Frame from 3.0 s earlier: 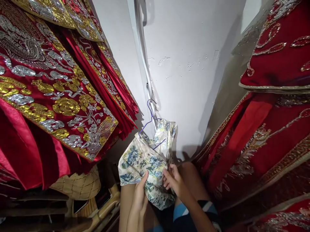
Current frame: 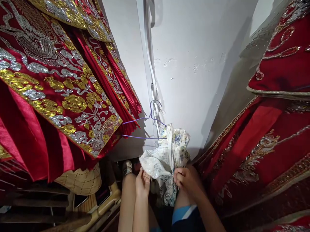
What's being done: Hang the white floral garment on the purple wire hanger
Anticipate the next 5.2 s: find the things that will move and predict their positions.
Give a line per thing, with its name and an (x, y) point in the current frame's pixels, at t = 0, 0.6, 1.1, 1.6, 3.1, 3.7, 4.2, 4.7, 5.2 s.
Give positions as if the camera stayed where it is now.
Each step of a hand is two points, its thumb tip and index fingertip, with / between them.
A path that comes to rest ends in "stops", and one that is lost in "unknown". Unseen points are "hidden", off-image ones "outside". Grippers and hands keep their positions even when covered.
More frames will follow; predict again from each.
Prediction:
white floral garment: (167, 161) (166, 188) (164, 177) (156, 161) (163, 158) (145, 193) (145, 190) (166, 156) (160, 159)
purple wire hanger: (149, 124) (149, 124) (149, 124) (149, 124) (156, 122) (117, 148) (121, 167) (176, 117) (159, 123)
left hand: (144, 166)/(144, 166) (161, 171)/(159, 161) (150, 181)/(148, 183) (128, 149)/(124, 152) (138, 132)/(134, 131) (127, 122)/(130, 128) (144, 135)/(145, 141) (125, 143)/(142, 141) (155, 178)/(150, 168)
right hand: (174, 178)/(177, 185) (164, 175)/(156, 175) (176, 154)/(177, 154) (170, 140)/(172, 144) (193, 131)/(189, 132) (172, 162)/(161, 162) (177, 146)/(185, 157) (220, 127)/(215, 131) (207, 151)/(201, 152)

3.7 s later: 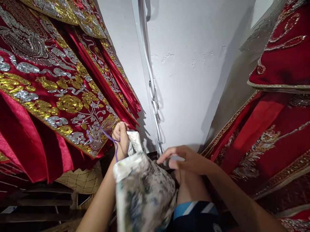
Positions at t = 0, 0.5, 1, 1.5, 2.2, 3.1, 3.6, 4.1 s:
white floral garment: (144, 190) (144, 188) (165, 154) (159, 157) (154, 157) (161, 153) (164, 152) (164, 151)
purple wire hanger: (115, 147) (118, 167) (174, 114) (156, 121) stops
left hand: (125, 120)/(129, 127) (142, 133)/(143, 140) (124, 142)/(141, 139) (155, 175)/(150, 165) (148, 177)/(135, 172) (164, 175)/(164, 179) (161, 132)/(163, 134) (123, 155)/(122, 162)
right hand: (170, 159)/(160, 160) (176, 144)/(184, 154) (220, 123)/(215, 127) (206, 147)/(201, 149) (165, 171)/(169, 183) (159, 128)/(159, 137) (163, 136)/(161, 141) (172, 166)/(172, 174)

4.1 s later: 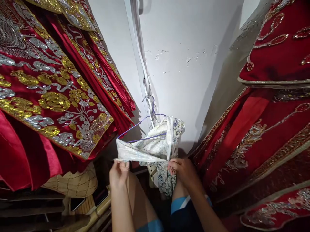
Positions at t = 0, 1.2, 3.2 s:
white floral garment: (160, 150) (161, 175) (162, 154)
left hand: (118, 155)/(117, 163) (147, 201)/(144, 195) (131, 130)/(130, 132)
right hand: (169, 163)/(168, 172) (168, 144)/(164, 144) unknown

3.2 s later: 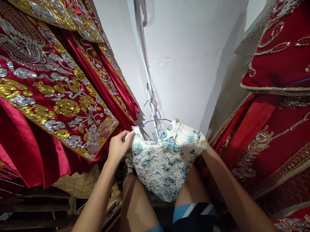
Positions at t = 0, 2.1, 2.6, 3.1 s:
white floral garment: (164, 158) (152, 170) (149, 163) (153, 158)

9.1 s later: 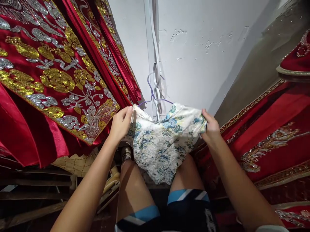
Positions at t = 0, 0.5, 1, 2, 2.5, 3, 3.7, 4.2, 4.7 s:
white floral garment: (164, 140) (162, 145) (160, 149) (146, 146) (150, 146) (158, 136) (158, 141) (164, 144) (155, 137)
purple wire hanger: (154, 102) (161, 107) (170, 112) (163, 112) stops
right hand: (201, 108)/(192, 111) (169, 134)/(163, 124) (207, 127)/(203, 129) (161, 161)/(163, 169) (165, 164)/(167, 170) (162, 168)/(162, 173) (166, 127)/(166, 133) (164, 126)/(163, 132) (163, 145)/(164, 152)

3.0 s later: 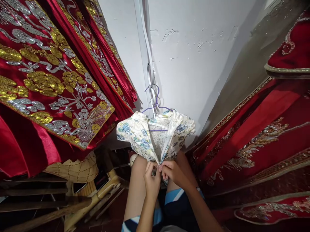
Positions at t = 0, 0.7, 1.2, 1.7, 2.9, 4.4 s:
white floral garment: (155, 137) (155, 141) (160, 144) (152, 138) (166, 182) (152, 156)
left hand: (159, 165)/(160, 171) (167, 169)/(166, 176) (152, 135)/(150, 123) (103, 127)/(109, 125) (168, 158)/(172, 153) (139, 119)/(143, 113)
right hand: (160, 168)/(160, 173) (162, 127)/(163, 133) (159, 126)/(159, 132) (160, 145)/(161, 152) (167, 169)/(165, 170) (168, 136)/(175, 142)

